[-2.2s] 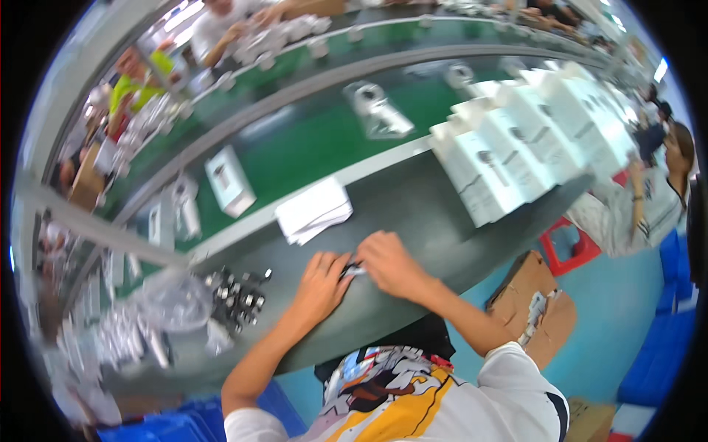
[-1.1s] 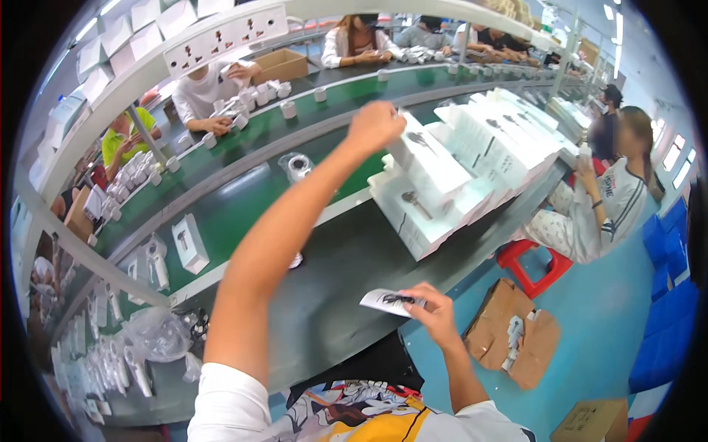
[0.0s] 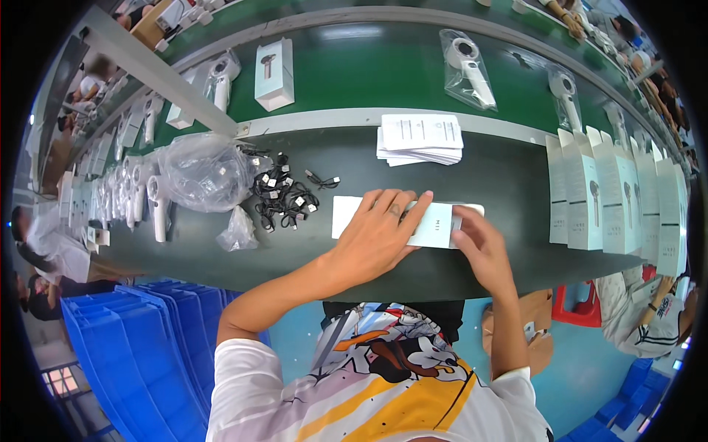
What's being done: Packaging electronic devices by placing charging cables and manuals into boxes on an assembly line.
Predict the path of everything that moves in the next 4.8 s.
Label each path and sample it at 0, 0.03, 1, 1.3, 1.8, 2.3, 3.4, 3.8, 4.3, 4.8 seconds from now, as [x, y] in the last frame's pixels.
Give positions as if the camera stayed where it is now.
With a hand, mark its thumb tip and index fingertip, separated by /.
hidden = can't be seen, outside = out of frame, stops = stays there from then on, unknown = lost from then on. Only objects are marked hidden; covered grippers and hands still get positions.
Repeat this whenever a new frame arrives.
white product box: [400, 221] [393, 220] [292, 56] [245, 63] stops
white product box: hidden hidden hidden hidden hidden hidden [673, 227] [679, 229] [463, 213] [396, 225]
white paper manual: hidden hidden hidden [432, 127] [432, 127] [429, 123] [474, 205] [473, 250] [533, 275] [480, 233]
coiled black charging cable: [322, 180] [322, 180] [327, 181] [410, 202] [470, 188] [473, 187] [487, 219] [487, 268] [552, 288] [482, 234]
left hand: [409, 246]/[426, 195] [406, 244]/[420, 191] [327, 57]/[299, 40] [417, 145]/[413, 98] [412, 146]/[406, 111] [416, 138]/[411, 108] [515, 195]/[538, 158] [676, 189]/[677, 153] [483, 228]/[487, 173] [425, 251]/[442, 197]
right hand: [459, 238]/[458, 214] [467, 237]/[469, 209] [333, 189]/[332, 172] [413, 201]/[412, 181] [480, 183]/[480, 176] [484, 185]/[485, 179] [488, 218]/[489, 210] [495, 265]/[495, 256] [550, 288]/[556, 280] [497, 235]/[497, 220]

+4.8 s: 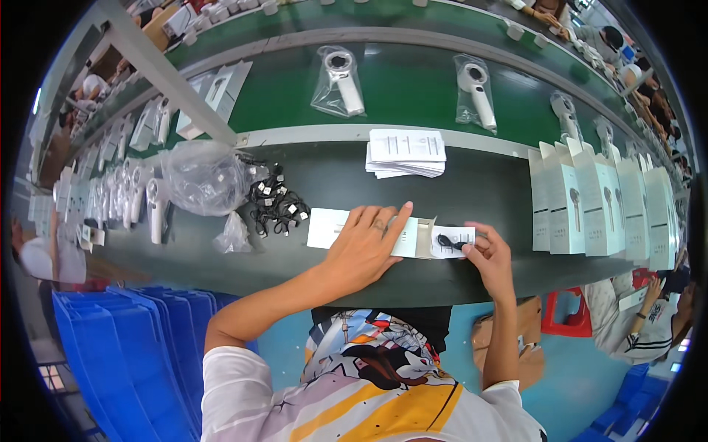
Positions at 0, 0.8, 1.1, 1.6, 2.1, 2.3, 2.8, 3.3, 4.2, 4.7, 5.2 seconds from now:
white product box: [365, 232] [292, 29] [270, 48] [253, 73] stops
white product box: hidden hidden [540, 203] [540, 203] [540, 203] [540, 203] [540, 203] [540, 203] [550, 208] [430, 233] [422, 237]
white paper manual: [406, 146] [406, 146] [406, 146] [406, 146] [406, 146] [406, 146] [421, 144] [435, 184] [481, 255] [507, 255] [479, 231]
coiled black charging cable: hidden hidden hidden hidden [340, 209] [371, 208] [445, 205] [473, 200] [495, 264] [519, 265] [492, 233]
left hand: [395, 259]/[409, 207] [313, 56]/[258, 22] [291, 34]/[260, 23] [299, 203]/[325, 154] [425, 386]/[444, 375] [463, 237]/[480, 195] [411, 160]/[408, 128] [418, 198]/[428, 169] [565, 171]/[561, 158] [455, 247]/[464, 207] [432, 259]/[460, 212]
right hand: [467, 244]/[467, 230] [437, 197]/[429, 193] [324, 218]/[324, 198] [304, 215]/[308, 202] [350, 216]/[349, 203] [414, 225]/[411, 211] [451, 211]/[450, 199] [476, 207]/[477, 194] [501, 271]/[503, 261] [523, 271]/[529, 253] [501, 234]/[498, 228]

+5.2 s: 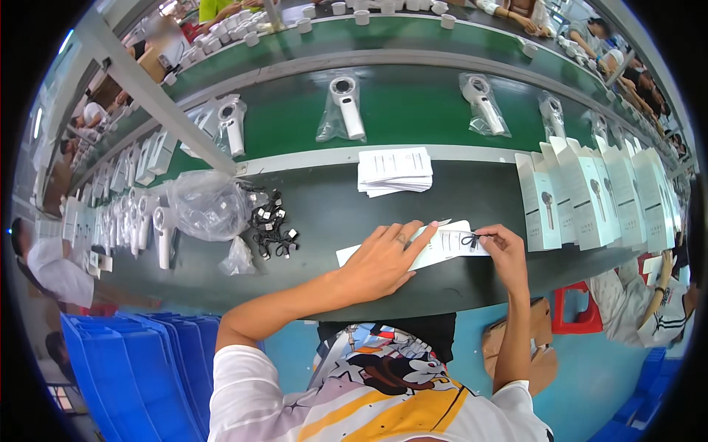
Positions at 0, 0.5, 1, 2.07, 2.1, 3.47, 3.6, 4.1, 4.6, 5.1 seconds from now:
white product box: [393, 252] [389, 213] [272, 69] [229, 119] stops
white paper manual: [395, 165] [395, 165] [395, 165] [395, 165] [395, 165] [406, 163] [409, 160] [418, 161] [422, 226] [428, 241]
coiled black charging cable: hidden hidden hidden [281, 211] [282, 211] [448, 215] [443, 212] [471, 203] [421, 225] [437, 231]
left hand: [410, 272]/[431, 223] [391, 238]/[397, 179] [290, 68]/[259, 43] [267, 207]/[268, 192] [267, 205]/[269, 190] [394, 177]/[398, 150] [395, 176]/[400, 153] [402, 171]/[403, 167] [404, 239]/[402, 234] [417, 244]/[418, 231]
right hand: [482, 240]/[478, 234] [486, 206]/[475, 194] [314, 238]/[304, 225] [292, 226]/[294, 217] [296, 221]/[299, 213] [462, 216]/[458, 208] [459, 214]/[455, 206] [480, 209]/[477, 198] [435, 231]/[434, 225] [447, 238]/[442, 222]

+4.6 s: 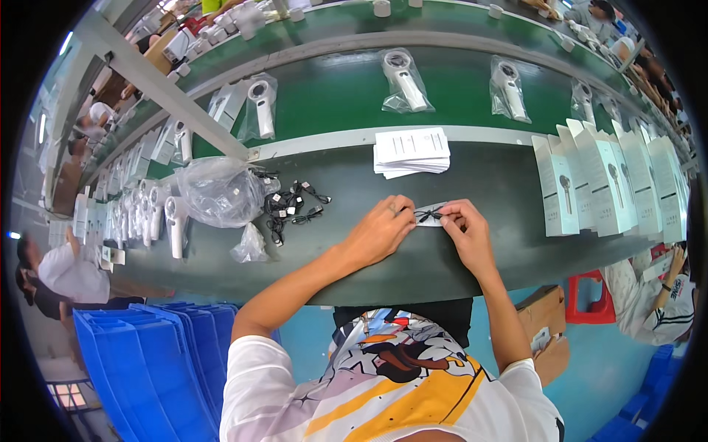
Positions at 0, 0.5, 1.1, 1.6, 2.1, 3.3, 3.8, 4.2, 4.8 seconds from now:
white product box: [603, 182] [603, 182] [603, 182] [602, 183] [437, 227] [413, 219] [333, 34] [298, 98] [272, 110]
white paper manual: [429, 215] [437, 229] [466, 210] [468, 227] [518, 210] hidden hidden hidden hidden
coiled black charging cable: [429, 214] [446, 220] [475, 211] [470, 222] [529, 213] hidden hidden hidden hidden
left hand: [411, 229]/[409, 224] [425, 234]/[425, 221] [535, 142]/[541, 118] [599, 153]/[591, 134] [460, 252]/[485, 209] [443, 234]/[441, 184] [356, 42]/[311, 19] [333, 77]/[303, 66] [327, 171]/[329, 155]
right hand: [443, 220]/[443, 214] [456, 227]/[451, 212] [479, 226]/[477, 214] [474, 236]/[474, 223] [533, 229]/[533, 214] [490, 207]/[483, 188] [468, 226]/[461, 227] [444, 232]/[440, 233] [353, 223]/[351, 212]

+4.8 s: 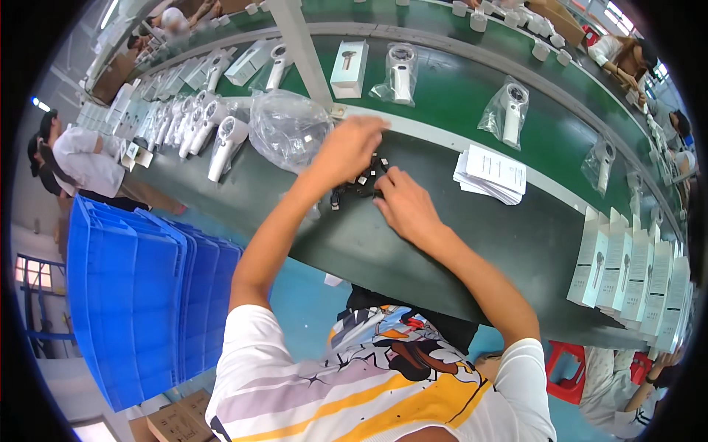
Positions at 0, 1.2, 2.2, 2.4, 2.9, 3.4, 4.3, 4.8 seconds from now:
white product box: [589, 260] [589, 260] [589, 260] [589, 260] [585, 267] [519, 259] [540, 185] [447, 80]
white paper manual: [494, 169] [510, 173] [482, 241] [491, 243] [487, 269] [563, 285] hidden hidden
coiled black charging cable: [372, 192] [526, 229] [496, 241] [491, 243] [502, 280] [573, 297] hidden hidden
left hand: [377, 139]/[384, 125] [496, 176]/[500, 165] [470, 245]/[476, 238] [489, 244]/[496, 237] [593, 245]/[599, 227] [519, 276]/[542, 249] [526, 211]/[543, 144] [476, 73]/[461, 48]
right hand: [380, 199]/[383, 188] [535, 233]/[530, 216] [489, 256]/[492, 247] [493, 257]/[496, 247] [508, 285]/[510, 283] [579, 304]/[577, 301] [583, 265]/[579, 252] [577, 340]/[572, 333]

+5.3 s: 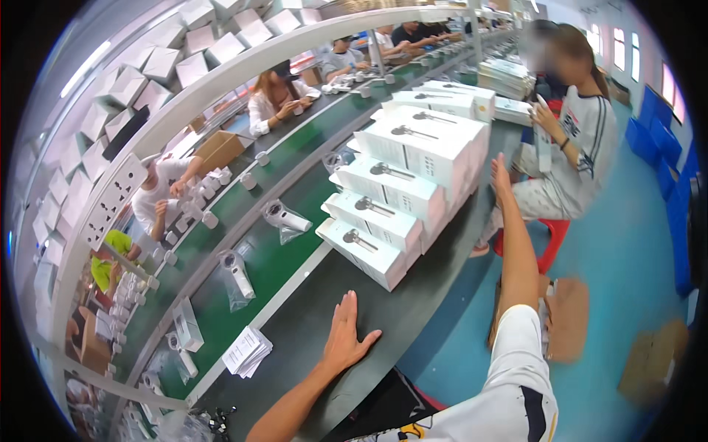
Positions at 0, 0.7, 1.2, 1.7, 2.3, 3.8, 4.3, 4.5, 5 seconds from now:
white product box: hidden hidden hidden hidden [423, 256] [324, 365] stops
stack of white product boxes: [412, 177] [412, 181] [405, 181] [389, 201] stops
coiled black charging cable: hidden hidden hidden hidden hidden [236, 353] [310, 311] [311, 311] [301, 386]
large clear plastic bag: [183, 428] [183, 428] [183, 428] [183, 428] [183, 428] [187, 401] [175, 416] [180, 436] outside
small clear plastic bag: outside outside outside outside outside outside outside [249, 428] outside
left hand: [379, 331]/[350, 292] [390, 292]/[353, 266] [388, 295]/[345, 276] [360, 358]/[351, 344] [390, 363]/[321, 326] [153, 392]/[159, 389] [142, 420]/[148, 415] outside/[152, 440] outside
right hand: [500, 154]/[492, 160] [487, 158]/[476, 159] [478, 157]/[471, 164] [505, 141]/[506, 133] [449, 309]/[455, 267] [249, 361]/[254, 352] [316, 328]/[314, 315] [314, 326]/[300, 310] [306, 395]/[303, 388]

